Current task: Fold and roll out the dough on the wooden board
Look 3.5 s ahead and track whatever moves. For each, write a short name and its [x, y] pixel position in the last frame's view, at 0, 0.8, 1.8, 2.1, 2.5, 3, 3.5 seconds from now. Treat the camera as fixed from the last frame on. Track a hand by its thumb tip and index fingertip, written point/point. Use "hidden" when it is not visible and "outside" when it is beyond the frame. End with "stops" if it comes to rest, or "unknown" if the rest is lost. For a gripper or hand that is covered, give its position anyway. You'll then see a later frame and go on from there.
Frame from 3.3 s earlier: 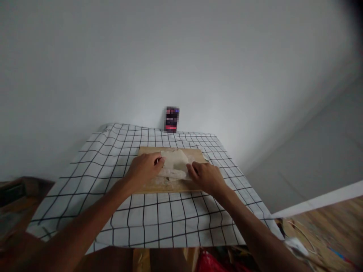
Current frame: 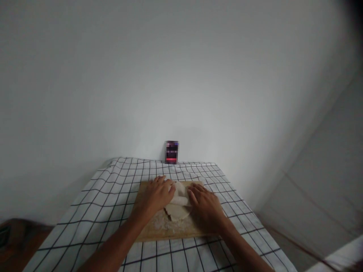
pale wooden rolling pin: [179, 200] [180, 195] [181, 199] [180, 194] [181, 199] [180, 198] [179, 189]
left hand: [172, 187]/[174, 185] [172, 182]/[168, 179] [176, 188]/[173, 185] [174, 180]/[170, 180] [176, 189]/[173, 186] [176, 186]/[173, 184] [172, 174]/[167, 181]
right hand: [189, 190]/[186, 191] [182, 180]/[182, 180] [187, 188]/[185, 187] [184, 180]/[183, 182] [186, 189]/[185, 186] [188, 193]/[187, 189] [182, 170]/[183, 174]

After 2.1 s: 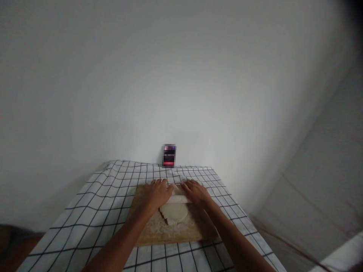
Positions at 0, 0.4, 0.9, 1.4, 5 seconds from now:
left hand: [172, 184]/[167, 184] [173, 193]/[171, 190] [173, 190]/[171, 188] [169, 178]/[165, 186] unknown
right hand: [182, 184]/[181, 186] [183, 193]/[183, 191] [185, 198]/[184, 193] [179, 174]/[181, 179] [186, 185]/[186, 190]

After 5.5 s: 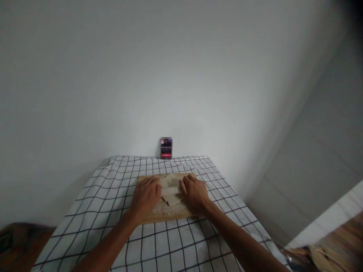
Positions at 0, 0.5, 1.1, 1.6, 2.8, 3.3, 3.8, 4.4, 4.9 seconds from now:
pale wooden rolling pin: [171, 191] [170, 184] [168, 191] [171, 194] [172, 197] [172, 196] [172, 199] [173, 194] [174, 195]
left hand: [158, 185]/[164, 180] [159, 174]/[160, 174] [158, 180]/[164, 175] [159, 184]/[163, 177] [161, 186]/[164, 181] [162, 187]/[163, 181] [161, 190]/[163, 185] [163, 192]/[163, 186] [165, 192]/[164, 186]
right hand: [181, 180]/[184, 185] [180, 173]/[181, 178] [178, 191]/[178, 190] [184, 183]/[181, 180] [185, 191]/[182, 185] [185, 190]/[183, 185] [184, 190]/[181, 186] [178, 180]/[174, 177] [180, 182]/[175, 178]

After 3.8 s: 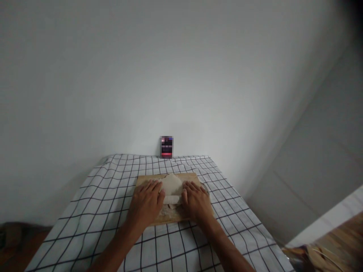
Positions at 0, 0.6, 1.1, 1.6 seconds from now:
pale wooden rolling pin: [172, 199] [174, 195] [175, 196] [172, 190]
right hand: [185, 191]/[182, 186] [179, 180]/[174, 176] [180, 183]/[176, 178] [173, 172]/[170, 175]

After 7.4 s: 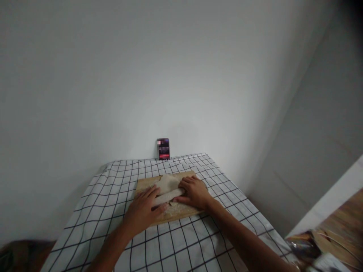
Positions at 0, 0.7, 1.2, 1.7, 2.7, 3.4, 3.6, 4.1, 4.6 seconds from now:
pale wooden rolling pin: [168, 196] [183, 165] [185, 163] [184, 163] [176, 168] [167, 188] stops
flattened dough sheet: [168, 187] [176, 195] [159, 199] [164, 194] stops
left hand: [162, 203]/[161, 190] [179, 189]/[181, 186] [170, 185]/[161, 188] [162, 183]/[163, 177] [158, 177]/[161, 173] [154, 180]/[155, 178] stops
right hand: [172, 200]/[179, 192] [192, 170]/[196, 184] [193, 168]/[196, 183] [194, 168]/[195, 183] [186, 172]/[193, 186] [173, 173]/[173, 174] [172, 172]/[172, 175] [175, 177]/[173, 176] [172, 174]/[170, 176]

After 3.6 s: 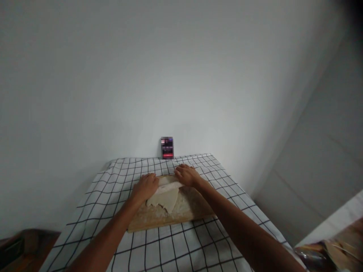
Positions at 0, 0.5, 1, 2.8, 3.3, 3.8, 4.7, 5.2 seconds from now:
pale wooden rolling pin: [168, 187] [169, 188] [170, 187] [175, 199] [167, 184] [172, 186] [176, 196] [175, 191]
left hand: [156, 178]/[157, 178] [157, 180]/[159, 178] [156, 180]/[158, 179] [166, 196]/[165, 186] [160, 171]/[156, 179] [161, 178]/[158, 181] [169, 192]/[167, 186] [167, 181]/[167, 181]
right hand: [175, 172]/[175, 175] [179, 177]/[176, 175] [175, 173]/[174, 175] [182, 191]/[179, 183] [170, 165]/[172, 169] [176, 174]/[176, 176] [179, 202]/[179, 192] [183, 187]/[185, 185]

